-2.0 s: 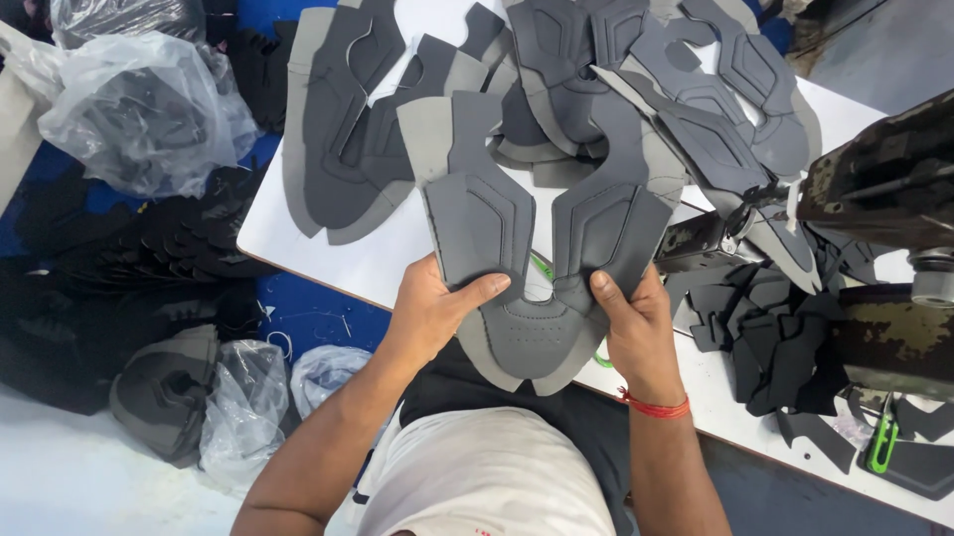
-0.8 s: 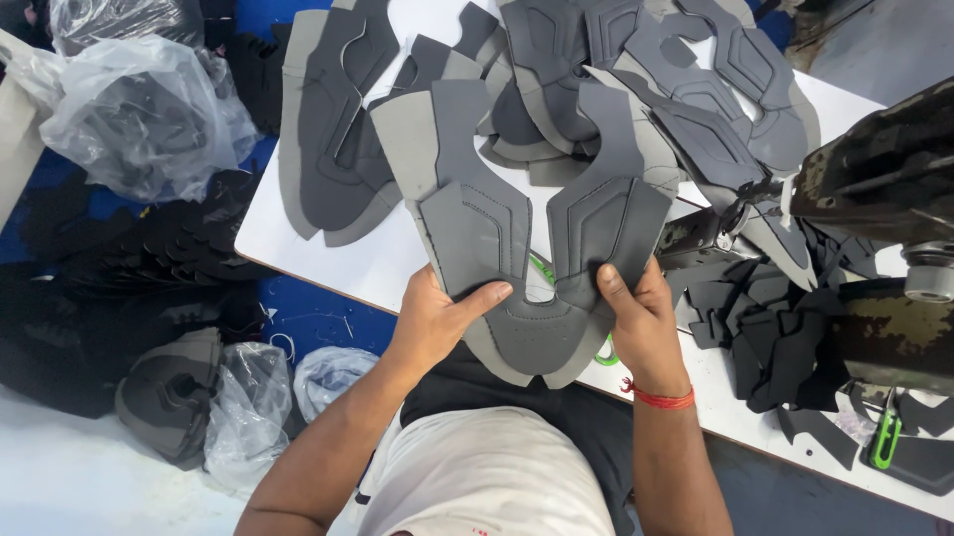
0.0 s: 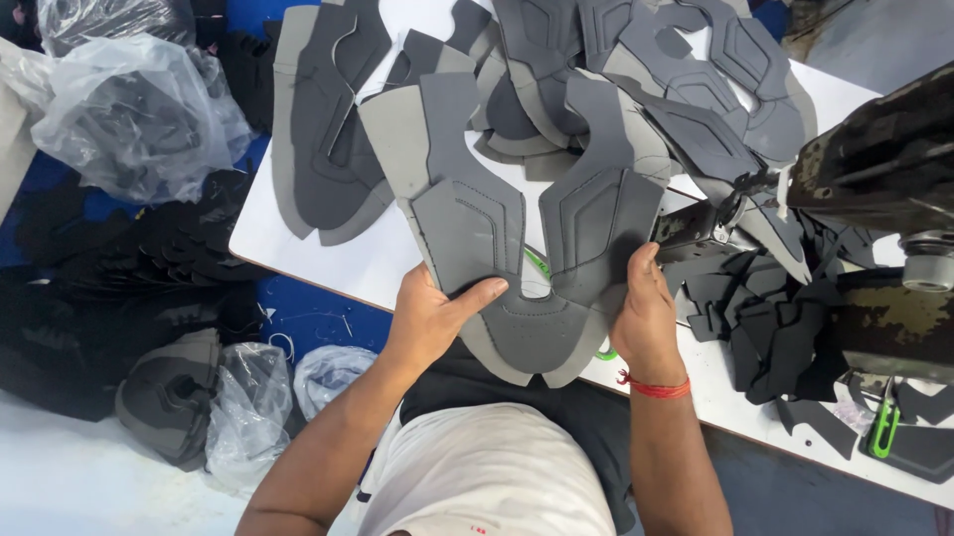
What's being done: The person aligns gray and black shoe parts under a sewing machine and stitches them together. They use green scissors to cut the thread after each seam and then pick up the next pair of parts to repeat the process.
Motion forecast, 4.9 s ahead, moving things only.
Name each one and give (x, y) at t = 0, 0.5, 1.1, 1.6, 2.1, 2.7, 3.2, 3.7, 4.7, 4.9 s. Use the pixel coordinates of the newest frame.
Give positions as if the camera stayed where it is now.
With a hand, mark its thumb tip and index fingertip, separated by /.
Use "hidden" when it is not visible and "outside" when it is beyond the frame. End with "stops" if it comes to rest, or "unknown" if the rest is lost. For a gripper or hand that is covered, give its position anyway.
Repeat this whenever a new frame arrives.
gray and black shoe upper: (531, 241) (531, 242) (531, 242) (533, 245) (531, 246) (648, 322) (652, 330) (645, 338) (660, 343) (660, 341)
left hand: (501, 286)/(492, 265) (499, 286)/(490, 263) (501, 289)/(494, 264) (504, 289)/(497, 270) (494, 294)/(489, 276) (572, 349)/(568, 335) (595, 361)/(593, 348) (603, 374)/(605, 356) (634, 336)/(606, 279) (626, 331)/(601, 295)
right hand: (651, 250)/(611, 234) (658, 245)/(613, 227) (660, 248)/(614, 232) (657, 248)/(614, 230) (627, 262)/(605, 242) (672, 389)/(673, 372) (711, 402)/(753, 383) (643, 395)/(646, 361) (616, 403)/(627, 388) (618, 401)/(628, 387)

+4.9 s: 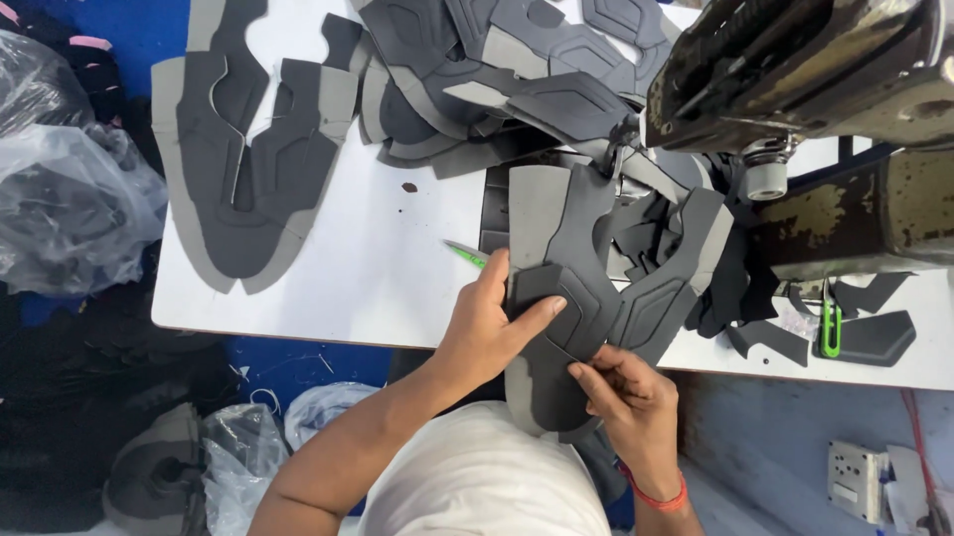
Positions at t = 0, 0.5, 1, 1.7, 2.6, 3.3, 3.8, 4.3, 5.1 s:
gray and black shoe upper: (599, 302) (595, 303) (595, 307) (594, 308) (606, 322) (619, 298) (625, 272) (625, 239) (636, 219)
left hand: (558, 303)/(530, 275) (554, 303)/(535, 266) (548, 299)/(517, 305) (548, 298)/(517, 303) (564, 306)/(547, 306) (590, 267)/(549, 282) (603, 227)/(588, 240) (605, 184)/(598, 182) (615, 224)/(585, 173)
right hand: (579, 371)/(586, 354) (580, 372)/(586, 354) (577, 373)/(583, 355) (575, 373)/(579, 358) (590, 392)/(596, 394) (604, 378)/(611, 378) (628, 345)/(638, 340) (632, 303)/(663, 245) (646, 284)/(682, 216)

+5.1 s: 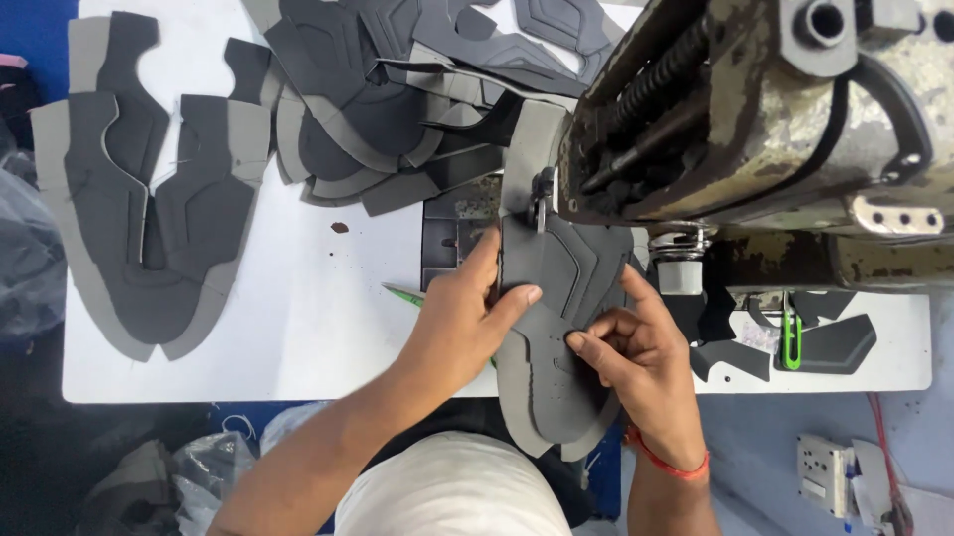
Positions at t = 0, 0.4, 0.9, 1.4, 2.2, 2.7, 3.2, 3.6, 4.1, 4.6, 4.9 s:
gray and black shoe upper: (563, 275) (558, 276) (556, 252) (550, 229) (525, 234) (509, 249) (507, 243) (508, 229) (518, 244) (527, 236) (524, 208)
left hand: (536, 292)/(506, 229) (517, 305)/(495, 230) (523, 267)/(497, 199) (525, 253)/(492, 181) (519, 214)/(522, 146) (523, 261)/(557, 178) (523, 237)/(563, 162) (524, 207)/(554, 138) (524, 210)/(561, 147) (518, 207)/(529, 140) (515, 236)/(496, 182)
right hand: (579, 343)/(616, 263) (578, 336)/(613, 259) (579, 300)/(615, 233) (576, 275)/(586, 283) (540, 264)/(572, 214) (584, 255)/(587, 237) (584, 237)/(581, 233) (546, 331)/(528, 353) (541, 305)/(537, 281) (583, 318)/(588, 310) (604, 289)/(617, 266)

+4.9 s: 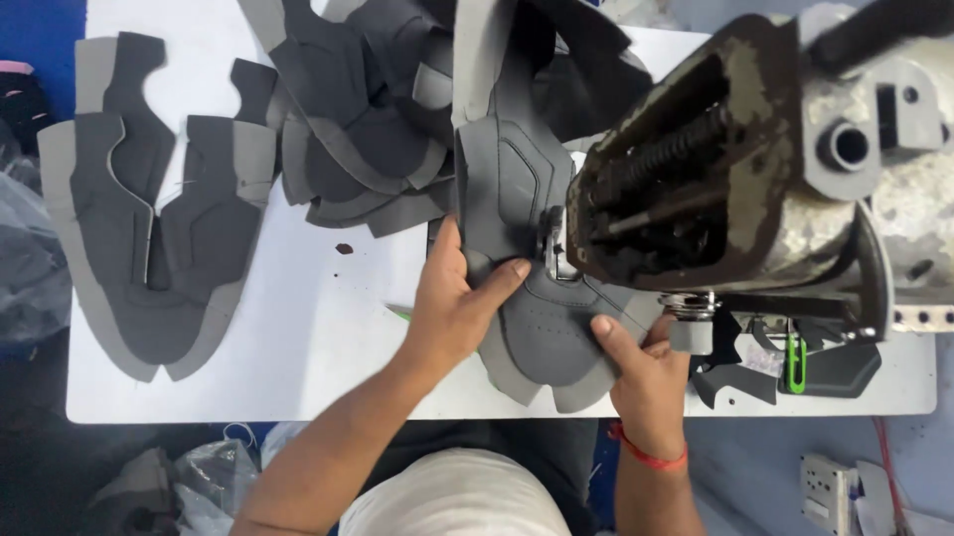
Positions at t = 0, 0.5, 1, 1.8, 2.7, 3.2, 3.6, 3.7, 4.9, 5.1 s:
gray and black shoe upper: (534, 231) (523, 205) (522, 200) (532, 223) (532, 223) (532, 223) (510, 241) (502, 236) (484, 177) (478, 182)
gray and black shoe upper: hidden hidden hidden (401, 44) (325, 119) (351, 72) stops
green scissors: (401, 311) (401, 311) (401, 311) (480, 356) (387, 374) (459, 329) (493, 344) (493, 334) stops
left hand: (524, 263)/(506, 207) (522, 254)/(488, 214) (517, 246)/(492, 199) (405, 4)/outside (280, 288)/(258, 335) (277, 182)/(251, 191) (461, 250)/(499, 287) (495, 243)/(512, 259) (520, 213)/(523, 196) (517, 213)/(520, 200)
right hand: (613, 314)/(627, 290) (605, 280)/(616, 258) (607, 290)/(623, 263) (502, 401)/(518, 391) (503, 442)/(415, 452) (459, 390)/(499, 376) (517, 377)/(542, 366) (544, 378)/(590, 329) (622, 253)/(610, 273) (641, 277)/(632, 279)

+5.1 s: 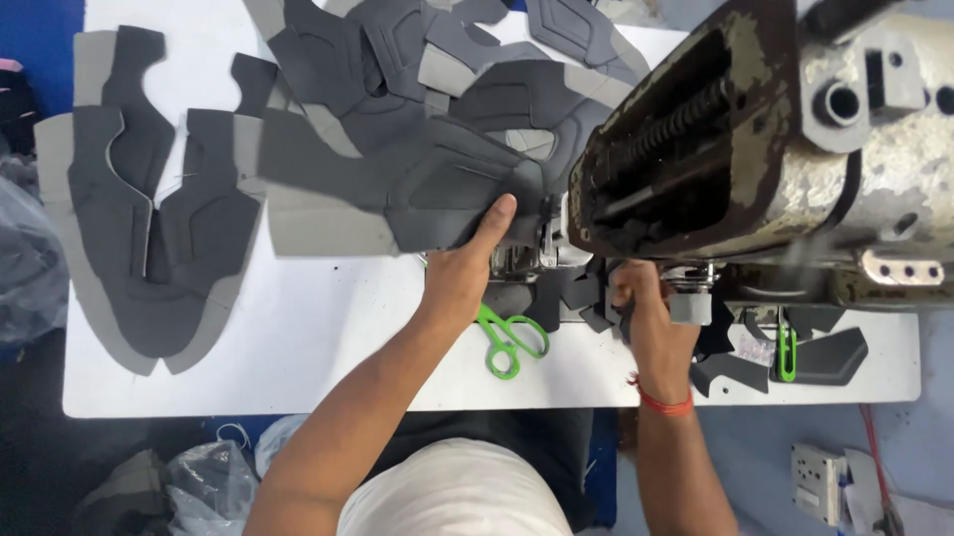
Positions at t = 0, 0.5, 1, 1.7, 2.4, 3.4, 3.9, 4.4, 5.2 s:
gray and black shoe upper: (157, 241) (157, 241) (157, 241) (157, 241) (70, 301) (514, 333) (510, 331) (511, 336) (514, 343)
black shoe overlay panel: hidden (564, 289) (552, 279) (625, 309) (442, 403) (685, 376) (466, 356) stops
left hand: (507, 204)/(510, 193) (426, 337)/(424, 332) outside (91, 222)/(23, 212) (23, 306)/outside (461, 372)/(469, 338) (432, 371)/(456, 361) (427, 372)/(456, 354) (460, 392)/(464, 354)
right hand: (629, 268)/(620, 270) (547, 313)/(566, 303) (542, 310)/(567, 287) (619, 353)/(624, 330) (465, 443)/(456, 432) (673, 410)/(679, 394) (488, 416)/(489, 381) (481, 415)/(481, 383) (541, 390)/(536, 358)

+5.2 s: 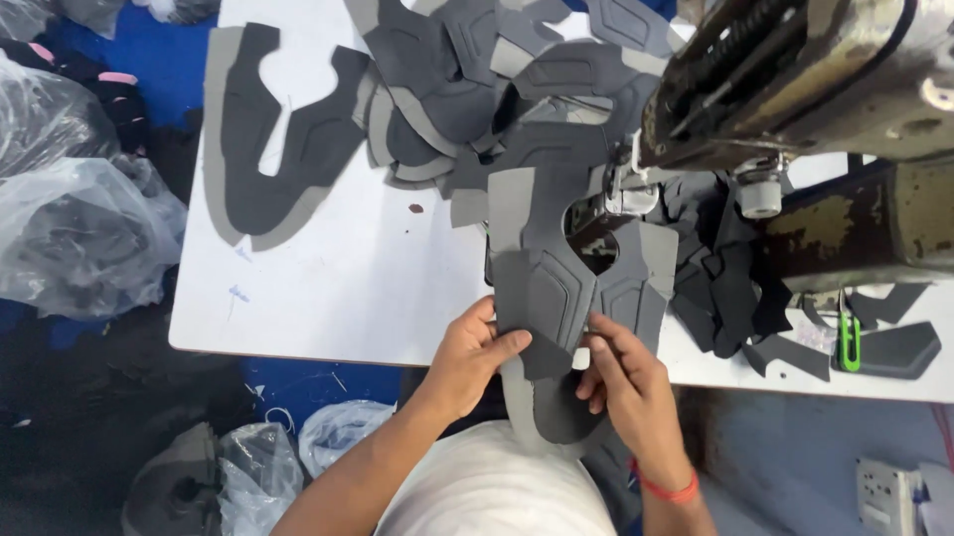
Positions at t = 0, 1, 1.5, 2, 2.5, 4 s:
gray and black shoe upper: (574, 305) (574, 310) (574, 312) (574, 320) (578, 328) (600, 317)
left hand: (526, 334)/(529, 305) (534, 352)/(522, 313) (538, 357)/(526, 317) (547, 366)/(547, 346) (554, 367)/(554, 351) (562, 359)/(553, 339)
right hand: (602, 341)/(596, 316) (574, 364)/(570, 334) (575, 365)/(574, 328) (577, 371)/(579, 329) (688, 363)/(658, 341) (647, 378)/(657, 346)

